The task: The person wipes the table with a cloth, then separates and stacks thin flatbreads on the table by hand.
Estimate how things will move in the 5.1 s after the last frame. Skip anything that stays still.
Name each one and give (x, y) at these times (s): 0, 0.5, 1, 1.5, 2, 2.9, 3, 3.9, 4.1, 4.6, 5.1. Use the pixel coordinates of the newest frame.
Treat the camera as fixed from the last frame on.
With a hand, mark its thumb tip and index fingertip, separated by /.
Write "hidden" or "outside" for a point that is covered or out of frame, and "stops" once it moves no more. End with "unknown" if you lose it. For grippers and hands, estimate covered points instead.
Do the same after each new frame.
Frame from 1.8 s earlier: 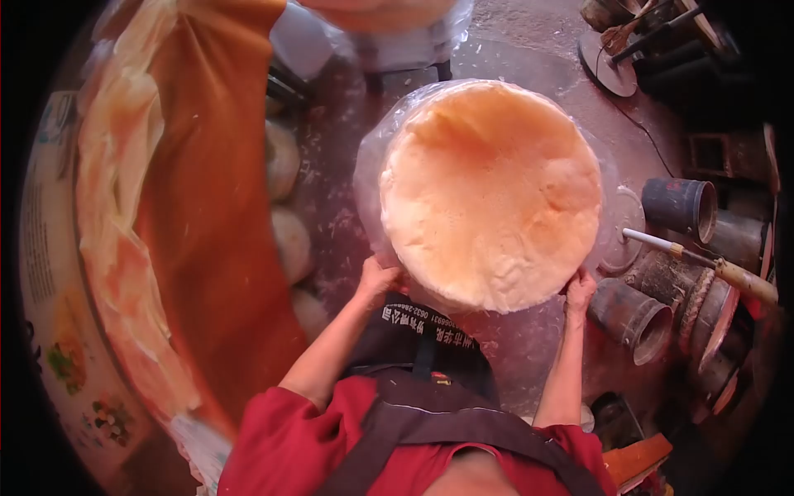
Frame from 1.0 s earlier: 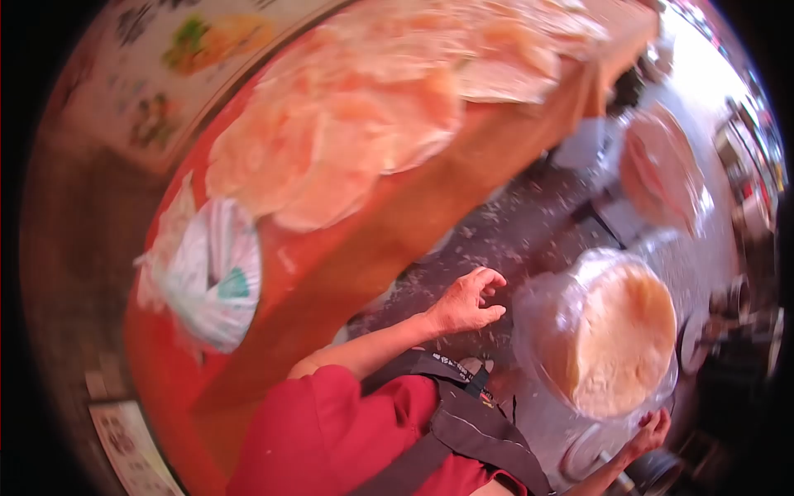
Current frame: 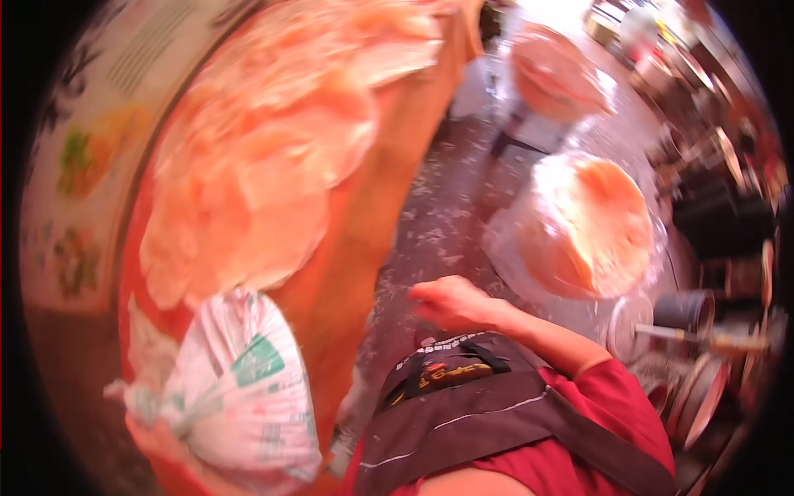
filled white plastic sack with green print: (238, 391) (501, 224) (609, 222) (118, 410) stops
white wiping cloth: (149, 347) (149, 347) (149, 347) (149, 347) (149, 347) (151, 399) (160, 407) (181, 469) stops
thin round flatbread: hidden hidden hidden hidden (200, 274) (183, 274) (188, 273) (155, 337) (169, 340) (119, 300) (165, 382)
thin round flatbread: hidden hidden hidden hidden hidden hidden hidden hidden hidden (193, 359) (184, 383)
left hand: (155, 417)/(132, 399) (560, 221)/(581, 199) (658, 196)/(665, 187) (501, 204)/(487, 173) (220, 379)/(195, 392) (178, 385)/(171, 369) (172, 402)/(170, 397) (182, 378)/(179, 365) (192, 375)/(189, 369) (194, 400)/(194, 391) (178, 412)/(178, 401)
right hand: (421, 312)/(417, 300) (589, 284)/(582, 262) (625, 286)/(617, 285) (667, 244)/(666, 249) (371, 248)/(355, 234) (180, 310)/(163, 290) (177, 303)/(162, 281) (170, 385)/(167, 367) (177, 379)/(170, 362) (83, 271)/(88, 267) (179, 394)/(171, 374)

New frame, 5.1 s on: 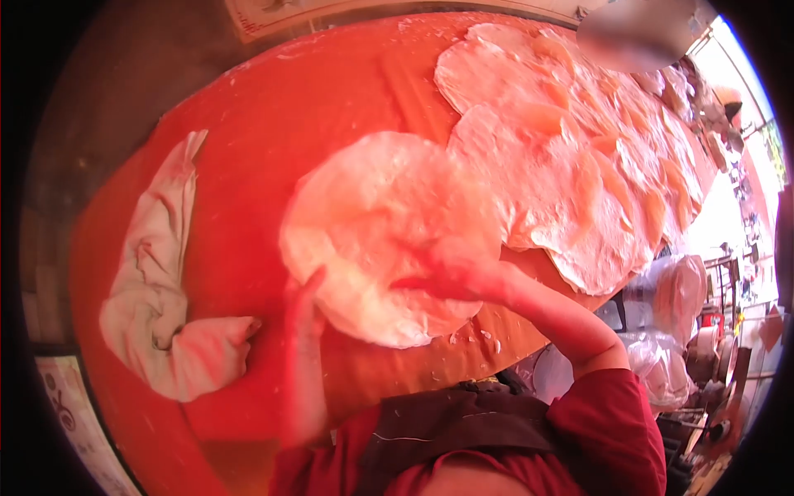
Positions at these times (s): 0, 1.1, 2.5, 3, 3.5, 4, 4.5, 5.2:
thin round flatbread: (385, 236) (237, 243) stops
thin round flatbread: (515, 174) (504, 233) (603, 117) (397, 183) (371, 180) (320, 195) stops
thin round flatbread: hidden hidden (490, 239) (406, 200) (359, 198) hidden hidden hidden
thin round flatbread: (502, 81) (502, 81) (502, 81) (502, 81) (511, 68) (534, 169) (532, 177) (644, 175)
left hand: (315, 274)/(310, 252) (485, 276)/(471, 225) (432, 272)/(424, 236) (322, 196)/(305, 167) (346, 236)/(323, 220) (469, 185)/(474, 184) (465, 200)/(468, 196) (451, 200)/(454, 203)
right hand: (415, 281)/(411, 239) (493, 314)/(480, 259) (593, 195)/(568, 182) (561, 154)/(559, 145) (530, 102)/(527, 101) (520, 238)/(521, 189) (488, 212)/(490, 202) (702, 125)/(697, 125)

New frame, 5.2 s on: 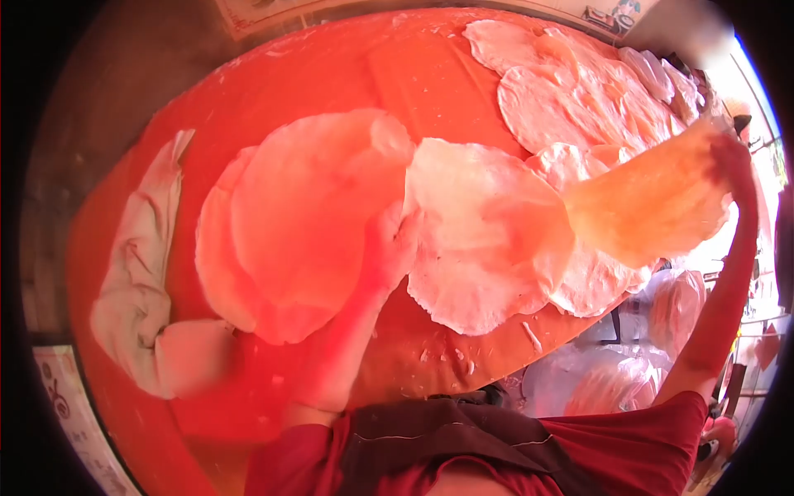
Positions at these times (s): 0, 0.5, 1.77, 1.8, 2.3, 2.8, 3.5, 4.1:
thin round flatbread: (645, 198) (495, 138) (457, 295) (462, 293) (606, 264) (464, 73) (557, 338) (284, 188)
thin round flatbread: (484, 236) (332, 286) (322, 367) (322, 367) (322, 367) hidden hidden hidden
thin round flatbread: hidden hidden (396, 278) (395, 271) (412, 257) (371, 313) stops
thin round flatbread: hidden hidden hidden hidden hidden (403, 228) (414, 163) (414, 163)
left hand: (420, 218)/(424, 220) (348, 302)/(329, 258) (320, 301)/(341, 272) (316, 299)/(337, 270) (316, 269)/(323, 236) (342, 307)/(338, 269) (487, 279)/(541, 185) (265, 231)/(253, 187)
right hand: (715, 143)/(710, 141) (499, 232)/(483, 221) (525, 235)/(512, 225) (533, 238)/(522, 226) (690, 263)/(685, 251) (405, 107)/(410, 106) (570, 158)/(563, 158) (494, 247)/(505, 214)

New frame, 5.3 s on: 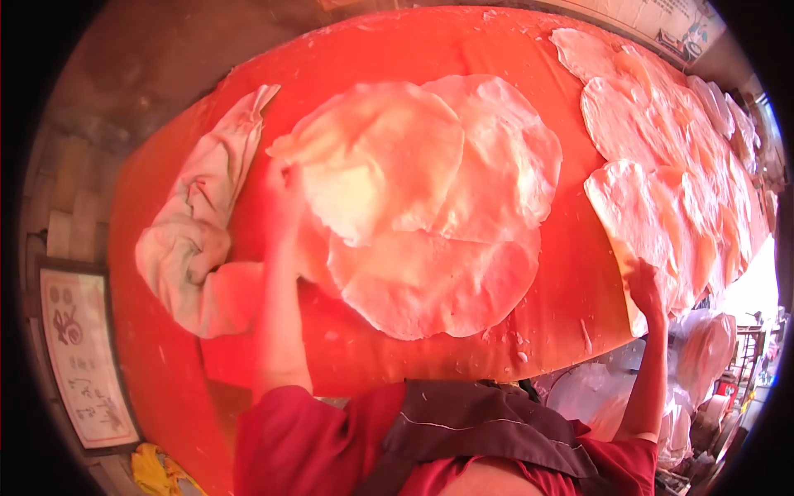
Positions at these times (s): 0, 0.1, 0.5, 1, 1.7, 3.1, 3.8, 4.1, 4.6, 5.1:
thin round flatbread: (372, 159) (367, 160) (370, 186) (396, 193) (396, 193) hidden hidden hidden hidden hidden
thin round flatbread: (635, 236) (642, 237) (621, 246) (613, 261) (711, 221) (401, 153) (414, 191) (410, 196) stops
thin round flatbread: hidden hidden hidden hidden (622, 271) (323, 268) hidden hidden hidden hidden
thin round flatbread: hidden hidden hidden (701, 249) hidden hidden (693, 233) (702, 257) (696, 260) (687, 260)
left hand: (295, 167)/(290, 163) (277, 172)/(280, 163) (370, 246)/(358, 215) (591, 291)/(573, 269) (549, 292)/(547, 278) (294, 299)/(322, 290) (464, 264)/(447, 243) (665, 266)/(657, 252) (659, 267)/(651, 255) (627, 254)/(623, 247)
right hand: (633, 274)/(633, 260) (645, 273)/(646, 258) (601, 284)/(600, 279) (595, 297)/(592, 287) (757, 225)/(754, 226) (415, 270)/(368, 239) (668, 270)/(672, 266) (663, 303)/(662, 288) (653, 297)/(651, 271) (675, 266)/(666, 269)

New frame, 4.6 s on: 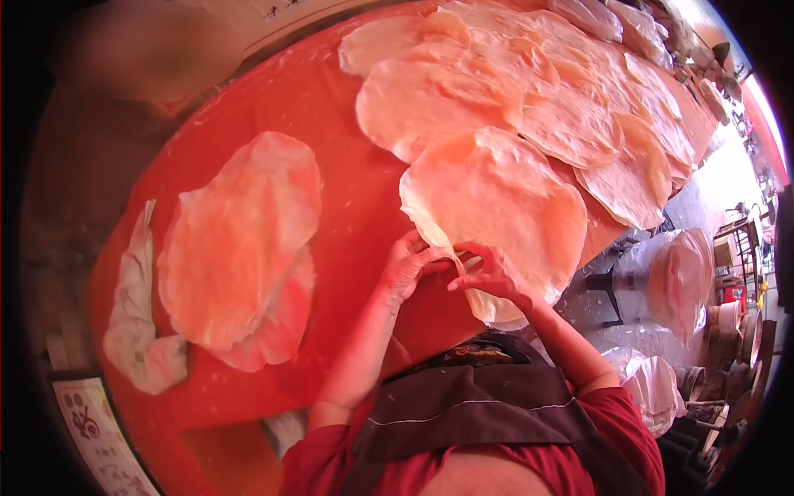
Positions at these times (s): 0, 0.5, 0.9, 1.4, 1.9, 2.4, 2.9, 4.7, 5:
thin round flatbread: (496, 217) (492, 221) (595, 114) (447, 239) (249, 146) (222, 239) (229, 249) stops
thin round flatbread: hidden (439, 270) (445, 241) (438, 271) (257, 169) hidden hidden hidden hidden
thin round flatbread: (428, 99) (428, 99) (428, 99) (428, 99) (428, 99) (428, 105) (424, 173) (415, 194) (431, 186)
left hand: (441, 248)/(438, 234) (412, 244)/(411, 237) (366, 259)/(363, 250) (365, 224)/(370, 227) (170, 176)/(167, 171) (230, 270)/(221, 260) (342, 192)/(370, 181) (360, 247)/(364, 243) (336, 264)/(333, 263)
right hand: (454, 285)/(458, 250) (490, 232)/(482, 239) (658, 71)/(641, 62) (432, 290)/(422, 255) (525, 206)/(525, 194) (461, 147)/(454, 135) (443, 202)/(449, 203) (378, 253)/(381, 250) (452, 194)/(448, 199)

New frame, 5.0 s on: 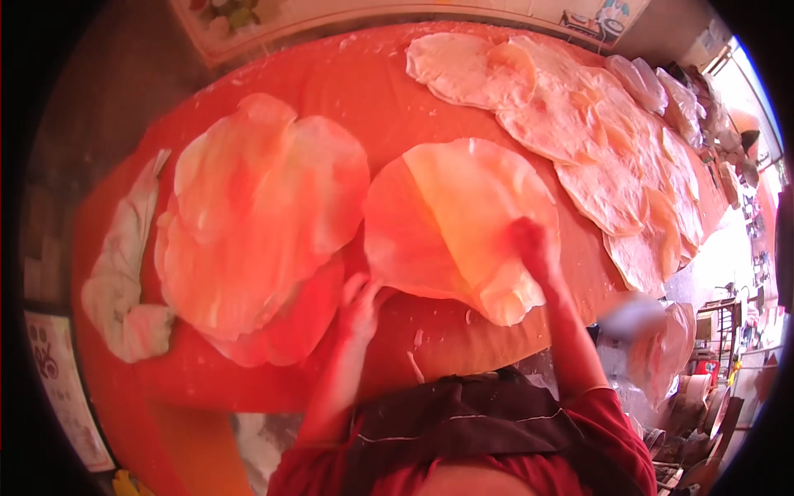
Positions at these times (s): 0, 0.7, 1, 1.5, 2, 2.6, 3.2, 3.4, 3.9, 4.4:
thin round flatbread: (484, 223) (686, 165) (490, 197) (312, 209) (306, 217) stops
thin round flatbread: (409, 229) (449, 252) (399, 272) (311, 239) hidden hidden hidden hidden hidden hidden
thin round flatbread: (465, 69) (465, 69) (465, 69) (465, 69) (465, 69) (489, 78) (512, 145) (521, 149) (597, 94) (490, 169)
left hand: (378, 281)/(375, 279) (350, 281)/(356, 278) (342, 273)/(374, 258) (223, 226)/(212, 181) (441, 265)/(433, 229) (445, 209)/(440, 205) (461, 166)/(461, 164) (462, 187)/(460, 177) (412, 230)/(405, 221) (434, 199)/(401, 185)
right hand: (514, 241)/(509, 245) (703, 109)/(696, 101) (499, 307)/(494, 291) (526, 290)/(530, 282) (508, 161)/(512, 159) (515, 135)/(514, 131) (478, 201)/(478, 172) (471, 178)/(473, 165) (627, 60)/(617, 53) (509, 176)/(499, 150)

